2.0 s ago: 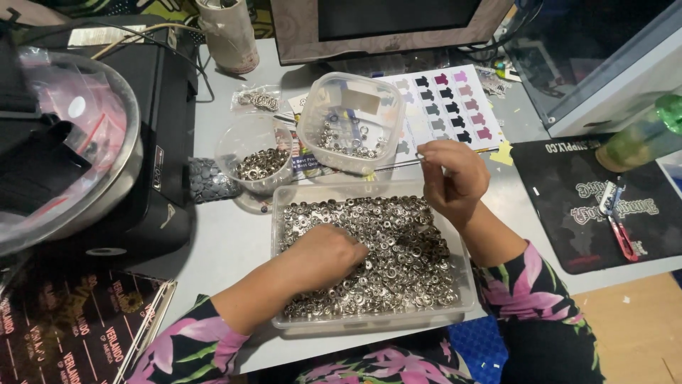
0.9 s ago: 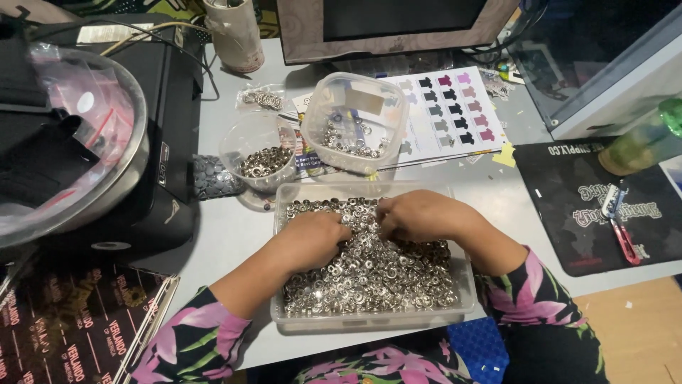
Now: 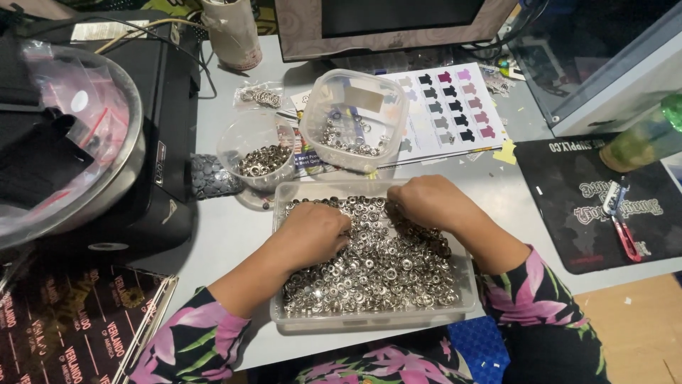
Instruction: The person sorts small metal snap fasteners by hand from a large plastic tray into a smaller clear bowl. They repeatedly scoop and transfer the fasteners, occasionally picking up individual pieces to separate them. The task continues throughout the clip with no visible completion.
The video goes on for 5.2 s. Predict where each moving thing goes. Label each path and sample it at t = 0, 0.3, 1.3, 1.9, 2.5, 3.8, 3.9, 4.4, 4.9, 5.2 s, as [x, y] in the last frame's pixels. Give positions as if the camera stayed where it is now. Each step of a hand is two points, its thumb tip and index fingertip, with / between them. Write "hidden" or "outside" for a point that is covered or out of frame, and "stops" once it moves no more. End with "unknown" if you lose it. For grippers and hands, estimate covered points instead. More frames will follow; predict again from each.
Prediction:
left hand: [344, 240]/[343, 233] [343, 240]/[342, 234] [340, 250]/[341, 238] [326, 233]/[333, 228] [334, 248]/[343, 248] [349, 235]/[345, 235] [352, 238]/[347, 241] [349, 229]/[352, 231] [356, 227]/[358, 227] [356, 222]/[360, 219]
right hand: [407, 207]/[396, 203] [408, 206]/[399, 202] [406, 184]/[399, 185] [386, 187]/[368, 182] [388, 242]/[381, 246] [374, 227]/[373, 229] [374, 229]/[374, 229] [380, 219]/[373, 219] [378, 224]/[373, 224] [378, 213]/[369, 210]

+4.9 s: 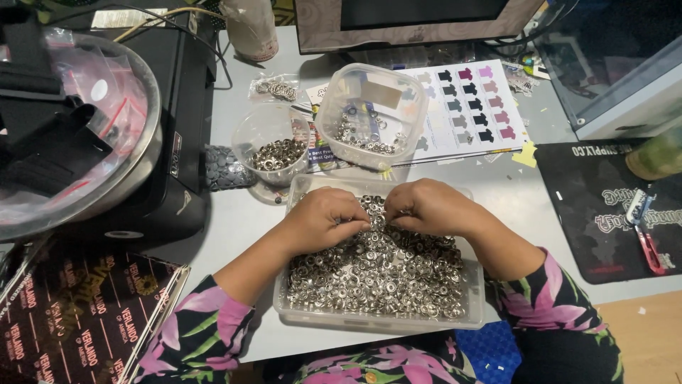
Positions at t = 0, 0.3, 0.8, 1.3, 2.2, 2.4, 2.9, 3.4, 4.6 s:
left hand: [368, 226]/[369, 225] [368, 220]/[372, 217] [366, 219]/[372, 216] [365, 213]/[370, 211] [370, 215]/[374, 214] [371, 213]/[373, 213] [377, 123]/[376, 122] [396, 206]/[394, 208] [387, 162]/[389, 164]
right hand: [390, 223]/[385, 223] [391, 212]/[382, 208] [395, 206]/[381, 202] [388, 210]/[380, 208] [394, 209]/[394, 216] [396, 220]/[397, 225] [409, 121]/[398, 128] [414, 225]/[413, 225] [400, 225]/[402, 226]

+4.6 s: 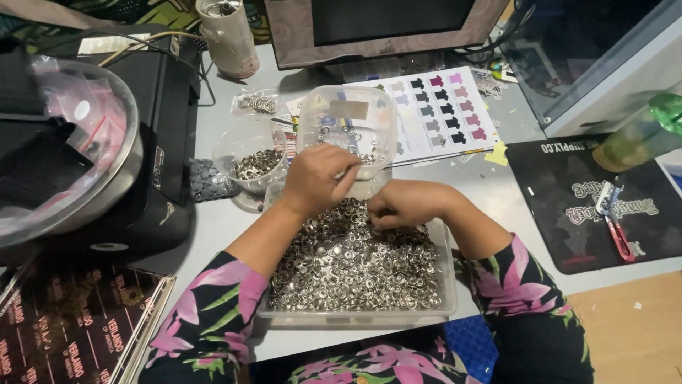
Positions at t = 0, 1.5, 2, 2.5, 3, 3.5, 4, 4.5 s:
left hand: [359, 167]/[362, 169] [373, 207]/[366, 209] [369, 231]/[368, 228] [375, 245]/[371, 238] [369, 227]/[371, 225] [356, 227]/[356, 224] [356, 235]/[359, 229] [361, 238]/[366, 234]
right hand: [377, 227]/[379, 228] [386, 238]/[382, 238] [397, 224]/[391, 225] [390, 228]/[385, 228] [392, 224]/[388, 225] [397, 230]/[394, 226] [403, 220]/[401, 220] [400, 224]/[399, 225]

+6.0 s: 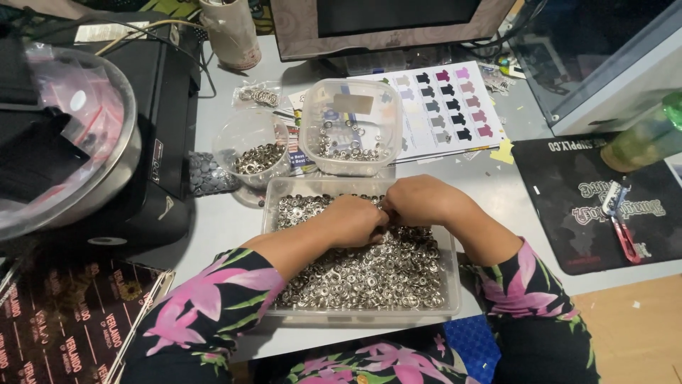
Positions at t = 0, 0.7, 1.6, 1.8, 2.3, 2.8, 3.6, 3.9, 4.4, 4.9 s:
small silver snap fastener: hidden [388, 206] [389, 210] [389, 204] [374, 166] hidden hidden hidden hidden hidden
left hand: [378, 239]/[378, 231] [383, 207]/[390, 208] [384, 216]/[393, 210] [383, 205]/[390, 205] [373, 170]/[378, 166] [358, 239]/[352, 225] [362, 228]/[363, 220] [366, 230]/[365, 217] [366, 228]/[368, 221] [353, 225]/[359, 220]
right hand: [397, 218]/[399, 219] [400, 220]/[398, 216] [409, 213]/[411, 214] [413, 211]/[413, 212] [395, 216]/[394, 219] [377, 234]/[368, 229] [394, 232]/[394, 226] [402, 233]/[398, 228] [411, 224]/[404, 223] [384, 227]/[379, 228]

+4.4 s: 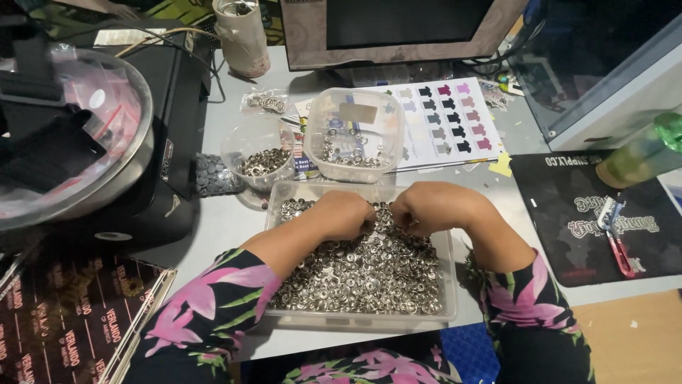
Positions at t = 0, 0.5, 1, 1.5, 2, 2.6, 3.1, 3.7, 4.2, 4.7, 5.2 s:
left hand: [366, 233]/[368, 226] [353, 229]/[359, 225] [359, 229]/[357, 221] [365, 233]/[365, 227] [365, 165]/[364, 161] [357, 230]/[358, 230] [357, 231]/[361, 230] [360, 220]/[363, 219] [352, 152]/[357, 147] [348, 150]/[346, 138] [332, 218]/[337, 214]
right hand: [411, 229]/[403, 228] [384, 231]/[379, 233] [393, 227]/[389, 227] [403, 231]/[403, 228] [393, 231]/[393, 227] [395, 232]/[389, 229] [393, 234]/[383, 234] [397, 212]/[386, 214] [389, 152]/[382, 157] [389, 153]/[381, 157] [369, 206]/[362, 208]

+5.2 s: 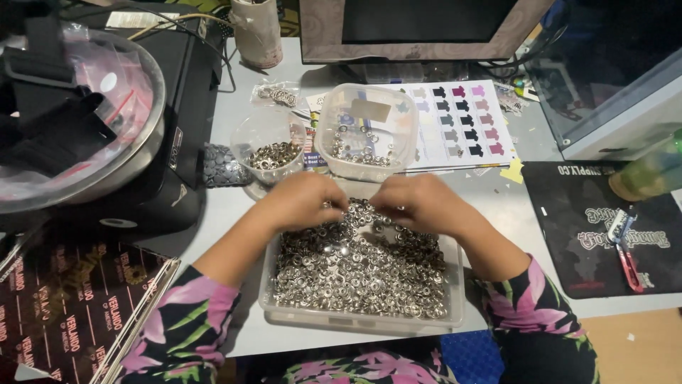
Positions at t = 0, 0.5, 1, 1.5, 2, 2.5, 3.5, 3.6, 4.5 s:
silver snap fastener ring: hidden hidden hidden hidden hidden hidden [362, 200] [362, 200] [266, 121]
left hand: [341, 218]/[346, 215] [323, 237]/[330, 238] [330, 232]/[336, 232] [357, 234]/[358, 229] [358, 230]/[358, 227] [355, 153]/[355, 156] [355, 198]/[365, 194] [353, 199]/[364, 198] [256, 121]/[261, 114]
right hand: [380, 208]/[373, 210] [402, 235]/[396, 242] [392, 225]/[384, 228] [387, 227]/[380, 226] [391, 230]/[384, 226] [394, 218]/[391, 218] [395, 220]/[385, 217] [398, 226]/[389, 223] [392, 225]/[389, 222]

